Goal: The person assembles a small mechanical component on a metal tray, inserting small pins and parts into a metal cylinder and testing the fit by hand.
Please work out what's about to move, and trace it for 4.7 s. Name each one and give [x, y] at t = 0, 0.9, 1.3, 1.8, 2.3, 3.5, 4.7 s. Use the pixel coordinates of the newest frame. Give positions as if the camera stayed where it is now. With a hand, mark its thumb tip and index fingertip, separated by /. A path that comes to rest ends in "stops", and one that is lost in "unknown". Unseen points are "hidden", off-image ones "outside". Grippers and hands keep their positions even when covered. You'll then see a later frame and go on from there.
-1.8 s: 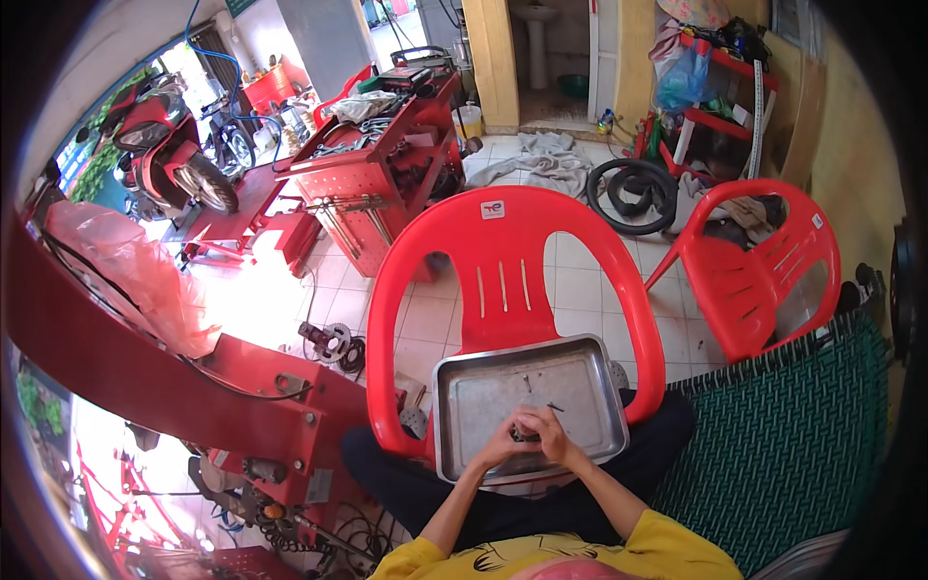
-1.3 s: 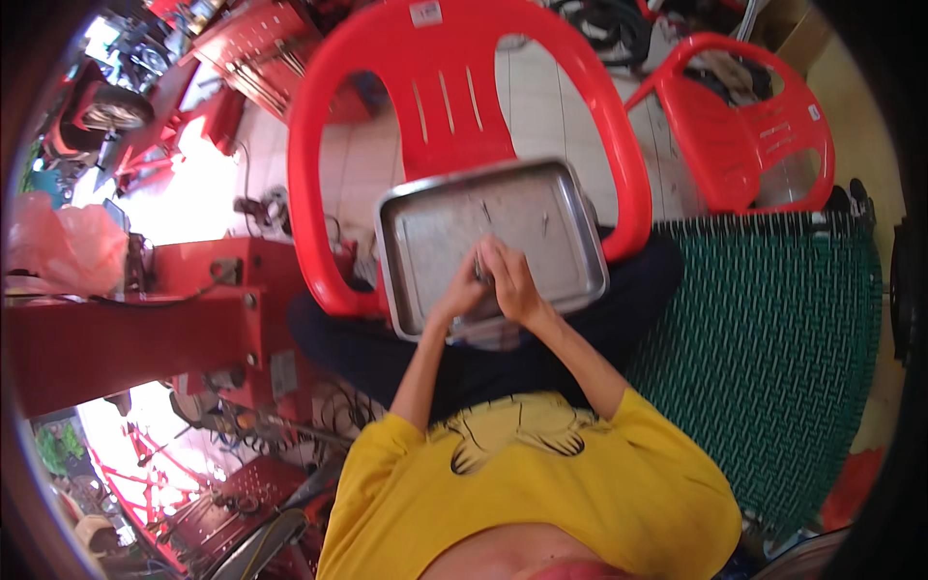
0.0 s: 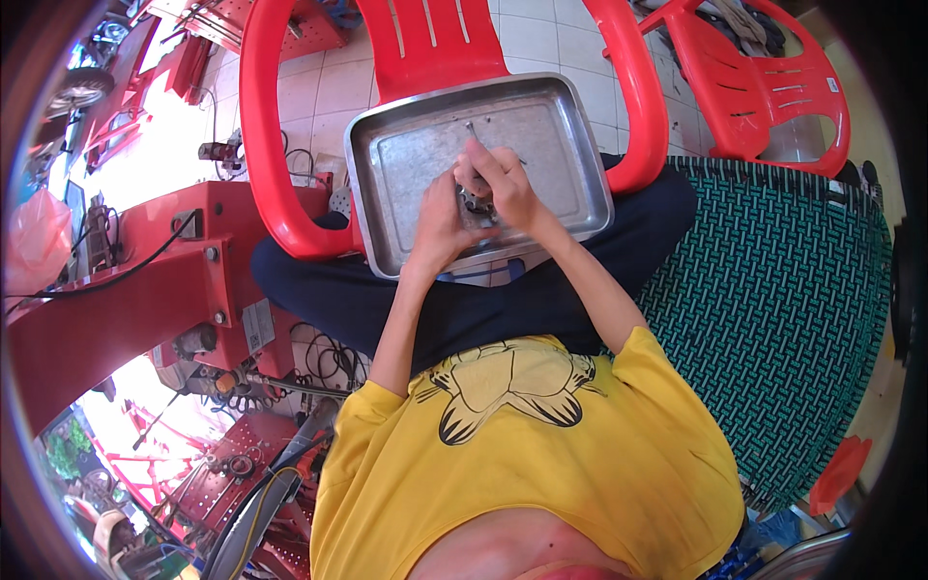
metal cylinder assembly with sprocket and threaded rod: [477, 207] [473, 205] [472, 205] [470, 206] [470, 212] [479, 200] [504, 162]
left hand: [495, 232]/[465, 164] [489, 227]/[453, 175] [492, 227]/[456, 178] [486, 227]/[455, 178] [479, 225]/[461, 180] [494, 231]/[472, 163] [464, 195]/[457, 129]
right hand: [469, 145]/[488, 190] [473, 149]/[483, 196] [472, 150]/[478, 198] [470, 153]/[474, 199] [472, 154]/[478, 197] [488, 182]/[481, 187] [521, 130]/[519, 120]

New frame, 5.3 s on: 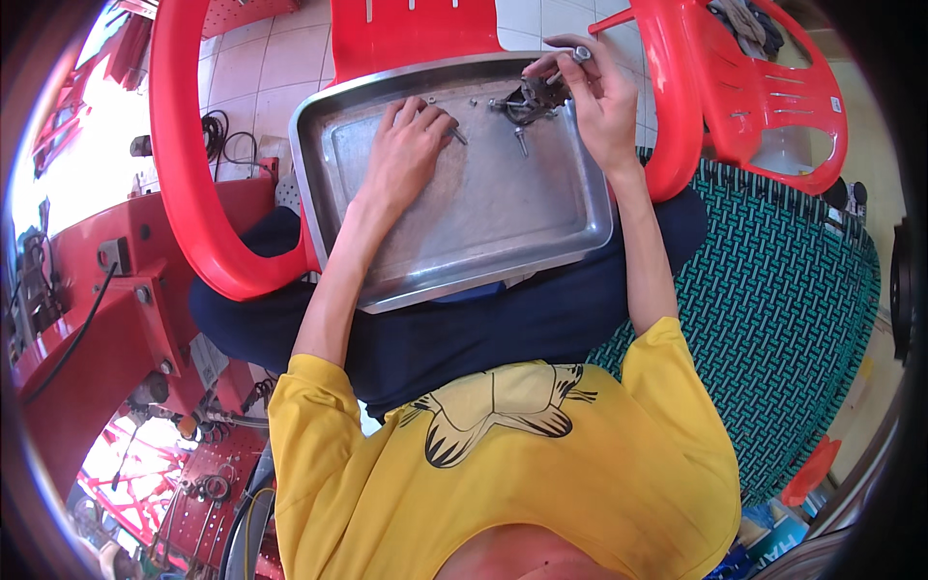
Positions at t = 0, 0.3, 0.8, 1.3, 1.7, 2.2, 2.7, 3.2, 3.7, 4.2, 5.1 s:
metal cylinder assembly with sprocket and threaded rod: [532, 99] [527, 94] [494, 120] [428, 204] [430, 198] stops
small silver bolt: [458, 135] [456, 137] [392, 78] [417, 94] [420, 97] [433, 102] [447, 113] [453, 126] [455, 115] stops
left hand: [447, 140]/[451, 122] [445, 137]/[443, 124] [384, 82]/[380, 84] [415, 93]/[419, 99] [423, 97]/[422, 101] [434, 114]/[423, 111] [443, 128]/[435, 117] [443, 124]/[430, 123] [446, 118]/[434, 120] [451, 122]/[439, 120] [454, 125]/[441, 120]
right hand: [559, 56]/[544, 43] [557, 58]/[565, 51] [588, 77]/[580, 78] [507, 115]/[494, 132] [485, 120]/[491, 121] [495, 111]/[503, 100] [481, 109]/[481, 87] [476, 104]/[481, 94] [482, 115]/[478, 97] [477, 125]/[483, 86] [478, 125]/[482, 90]

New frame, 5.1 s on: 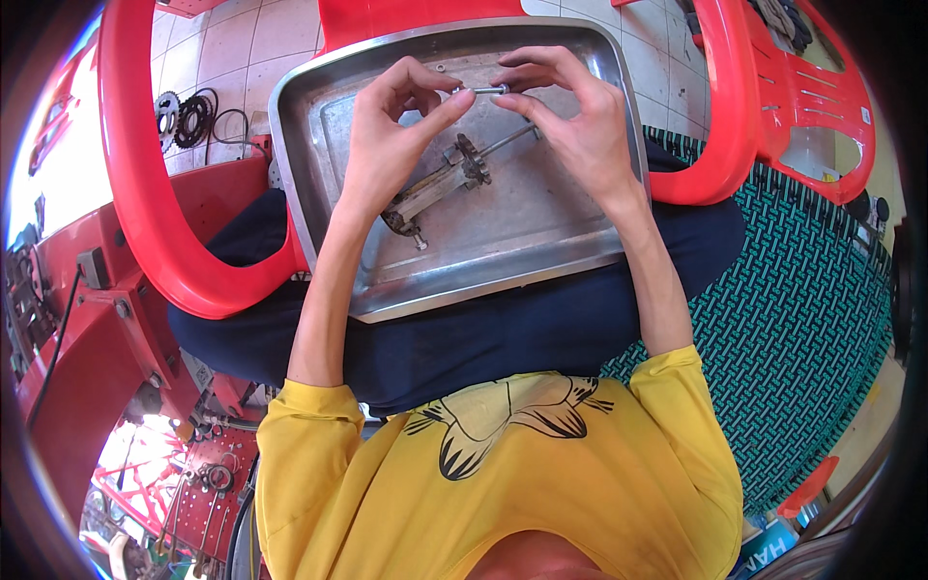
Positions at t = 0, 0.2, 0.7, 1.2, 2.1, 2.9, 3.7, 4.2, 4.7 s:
small silver bolt: [484, 90] [484, 92] [484, 93] [481, 85] [477, 88] [479, 89] [482, 91] [465, 102] [482, 121]
left hand: [471, 101]/[454, 94] [471, 104]/[455, 97] [474, 106]/[458, 99] [466, 98]/[451, 90] [463, 96]/[447, 89] [465, 105]/[447, 94] [473, 102]/[461, 92] [472, 115]/[463, 89] [445, 153]/[428, 156]
right hand: [500, 102]/[507, 60] [500, 102]/[508, 59] [499, 99]/[507, 59] [498, 95]/[502, 65] [483, 116]/[497, 85] [486, 109]/[495, 87] [498, 99]/[495, 90] [486, 105]/[488, 103] [487, 123]/[496, 115]

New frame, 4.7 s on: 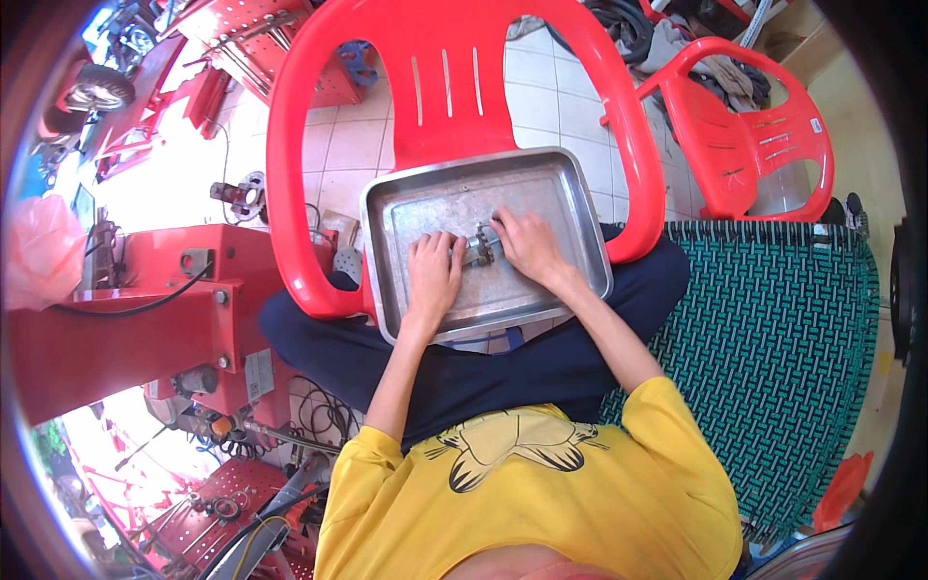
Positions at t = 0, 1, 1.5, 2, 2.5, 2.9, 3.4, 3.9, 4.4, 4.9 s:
small silver bolt: [490, 223] [503, 219] [494, 230] [499, 211] [501, 210] [503, 210] [503, 209] [505, 208] [503, 213] [500, 219]
left hand: [466, 243]/[455, 247] [470, 227]/[454, 220] [470, 223]/[459, 220] [465, 219]/[456, 218] [463, 219]/[453, 219] [462, 219]/[452, 219] [462, 218]/[452, 218] [461, 217]/[451, 218] [455, 208]/[448, 212] [455, 300]/[441, 237]
right hand: [493, 224]/[500, 220] [505, 221]/[506, 221] [502, 222]/[504, 216] [509, 210]/[510, 207] [510, 208]/[512, 208] [510, 208]/[513, 208] [511, 208]/[514, 208] [511, 206]/[513, 209] [511, 214]/[515, 209] [506, 221]/[512, 216]

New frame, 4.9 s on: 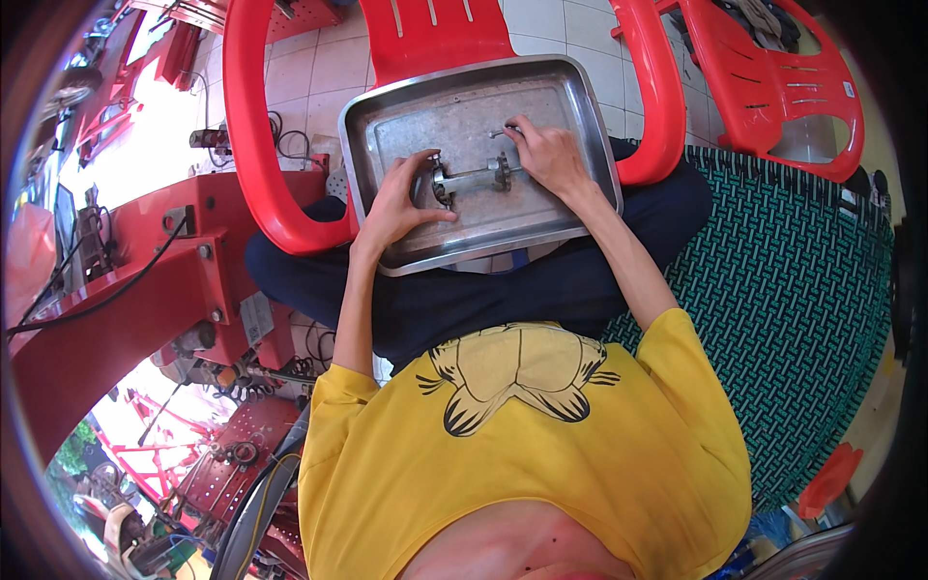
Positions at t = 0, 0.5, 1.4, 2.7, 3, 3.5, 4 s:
small silver bolt: [500, 132] [499, 140] [489, 148] [488, 143] stops
left hand: [452, 220]/[435, 153] [453, 220]/[437, 155] [452, 206]/[425, 149] [439, 195]/[398, 163] [446, 195]/[398, 168] [448, 189]/[393, 167] [448, 194]/[389, 173]

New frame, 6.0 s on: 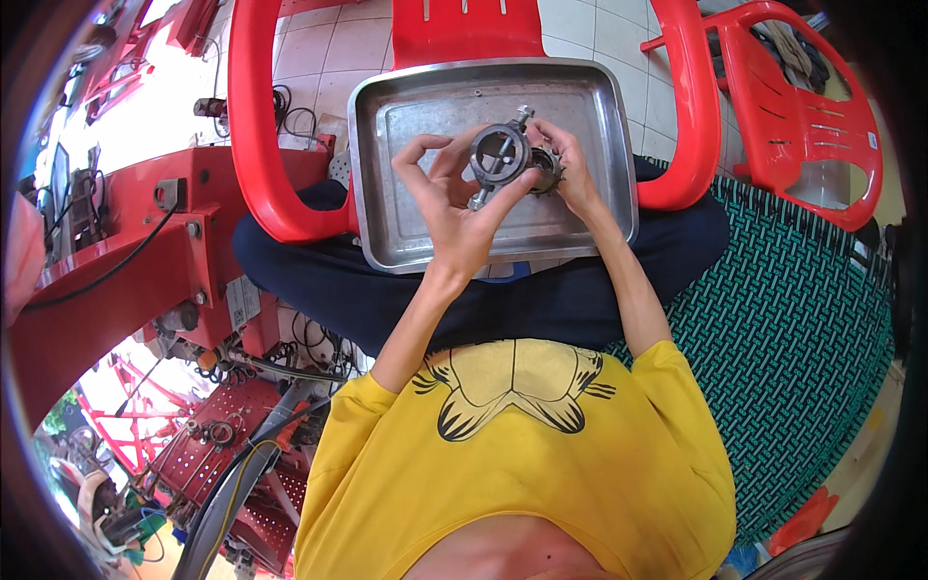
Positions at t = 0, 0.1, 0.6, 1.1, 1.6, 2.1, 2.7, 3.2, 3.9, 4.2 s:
metal cylinder assembly with sprocket and threaded rod: [515, 159] [500, 154] [483, 153] [480, 165] [474, 161] [490, 161] stops
small silver bolt: hidden [522, 131] [527, 133] [539, 123] [537, 126] [521, 139] [510, 130] [511, 141] stops
left hand: [526, 175]/[443, 136] [498, 163]/[420, 132] [461, 150]/[414, 105] [463, 182]/[441, 152] [461, 183]/[436, 146] [503, 146]/[497, 141] [495, 140]/[492, 127] [493, 151]/[496, 136] [490, 153]/[490, 140] [492, 153]/[493, 143]
right hand: [529, 127]/[517, 136] [532, 122]/[521, 130] [531, 125]/[526, 130] [551, 116]/[553, 120] [546, 122]/[550, 122] [531, 137]/[533, 128] [506, 147]/[518, 122] [505, 158]/[518, 129] [504, 178]/[513, 145] [502, 170]/[514, 148]

